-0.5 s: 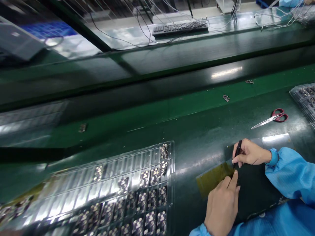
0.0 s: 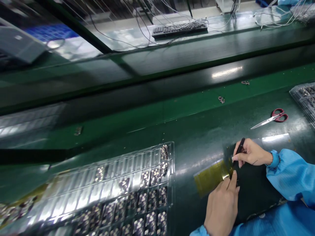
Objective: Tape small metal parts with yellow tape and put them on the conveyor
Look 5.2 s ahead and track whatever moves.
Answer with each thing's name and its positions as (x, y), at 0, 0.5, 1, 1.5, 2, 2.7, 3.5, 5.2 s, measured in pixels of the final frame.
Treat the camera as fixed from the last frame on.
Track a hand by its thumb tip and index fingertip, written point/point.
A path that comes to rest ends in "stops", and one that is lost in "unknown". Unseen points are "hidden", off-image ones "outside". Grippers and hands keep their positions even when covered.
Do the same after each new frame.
black tweezers: (239, 150) (239, 148) (250, 140) (251, 141) (252, 141) (244, 144) (243, 145) (239, 151)
small metal part: hidden hidden (225, 153) (221, 155) (200, 169) (228, 151) (227, 151) hidden
left hand: (235, 188)/(237, 172) (232, 190)/(236, 176) (230, 157)/(230, 156) (223, 155)/(221, 153) (198, 156)/(203, 151) (230, 155)/(230, 149) (230, 155)/(230, 149) (175, 109)/(172, 109)
right hand: (230, 162)/(235, 158) (230, 158)/(235, 155) (242, 141)/(241, 143) (243, 141)/(242, 143) (244, 141)/(243, 142) (235, 144)/(235, 147) (233, 145)/(234, 148) (235, 157)/(233, 148)

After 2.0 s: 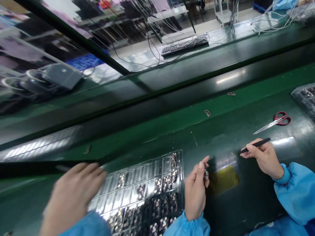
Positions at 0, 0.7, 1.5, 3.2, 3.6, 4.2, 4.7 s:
black tweezers: (255, 146) (247, 149) (246, 150) (244, 156) (244, 156) (244, 158) (243, 160)
small metal part: (206, 174) (230, 157) (229, 156) hidden (134, 138) stops
left hand: (205, 162)/(209, 157) (235, 161)/(235, 154) (235, 160)/(235, 154) (183, 118)/(181, 118) (186, 127)/(188, 126) (242, 204)/(248, 197) (239, 199)/(245, 194)
right hand: (248, 146)/(247, 147) (239, 149)/(240, 152) (237, 150)/(238, 153) (240, 162)/(238, 153) unknown

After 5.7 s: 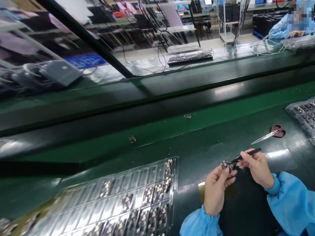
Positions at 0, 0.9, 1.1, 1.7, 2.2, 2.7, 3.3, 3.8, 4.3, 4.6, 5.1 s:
black tweezers: (246, 155) (242, 159) (242, 159) (249, 164) (243, 163) (242, 161) (243, 166) (241, 171) (242, 172) (245, 162) (248, 157)
small metal part: (227, 165) (228, 166) (228, 166) (225, 166) (204, 138) (188, 119) stops
small metal part: (188, 116) (188, 116) (188, 116) (188, 116) (188, 116) (195, 141) (209, 185) hidden hidden hidden (229, 166)
left hand: (231, 168)/(230, 165) (231, 168)/(231, 164) (231, 168)/(231, 164) (224, 164)/(227, 164) (181, 116)/(180, 116) (164, 121)/(164, 120) (205, 188)/(203, 180) (235, 217)/(240, 214) (234, 217)/(240, 216) (231, 211)/(235, 207) (233, 169)/(230, 163)
right hand: (241, 153)/(241, 156) (235, 157)/(235, 161) (235, 158)/(235, 162) (241, 165)/(239, 161) (236, 165)/(234, 160) (234, 162)/(233, 157) (236, 170)/(237, 170) (236, 177)/(237, 177) (235, 178)/(238, 178) (238, 164)/(241, 165) (243, 155)/(243, 157)

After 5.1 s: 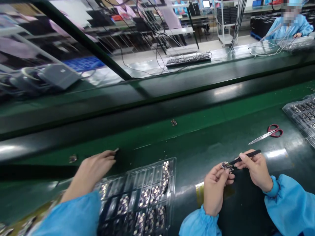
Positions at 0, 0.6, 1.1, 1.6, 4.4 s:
right hand: (240, 155)/(241, 157) (239, 158)/(240, 161) (239, 158)/(239, 161) (238, 160)/(239, 164) (247, 154)/(245, 153)

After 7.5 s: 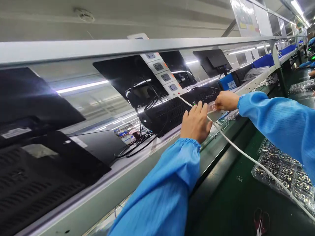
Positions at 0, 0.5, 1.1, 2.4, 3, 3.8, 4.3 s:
long yellow tape sheet: hidden (222, 101) (221, 101) (218, 96) (215, 95) (219, 46) (232, 70)
left hand: (211, 122)/(207, 106) (217, 110)/(211, 111) (209, 108)/(207, 110) (218, 105)/(216, 102) (212, 105)/(211, 98) (217, 106)/(214, 109) (215, 107)/(217, 99)
right hand: (221, 106)/(218, 107) (226, 94)/(224, 97) (228, 97)/(223, 98) (221, 91)/(224, 97) (223, 91)/(219, 90) (222, 29)/(220, 34) (225, 16)/(235, 14)

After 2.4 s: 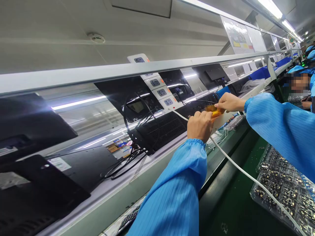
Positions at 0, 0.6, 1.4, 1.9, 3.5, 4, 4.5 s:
long yellow tape sheet: (213, 111) (210, 110) (209, 66) (218, 92) outside outside hidden
left hand: (212, 120)/(211, 117) (207, 120)/(206, 113) (212, 120)/(210, 123) (210, 122)/(213, 113) unknown
right hand: (216, 106)/(219, 111) (217, 106)/(213, 105) (211, 51)/(210, 56) (207, 44)/(215, 43) outside outside outside

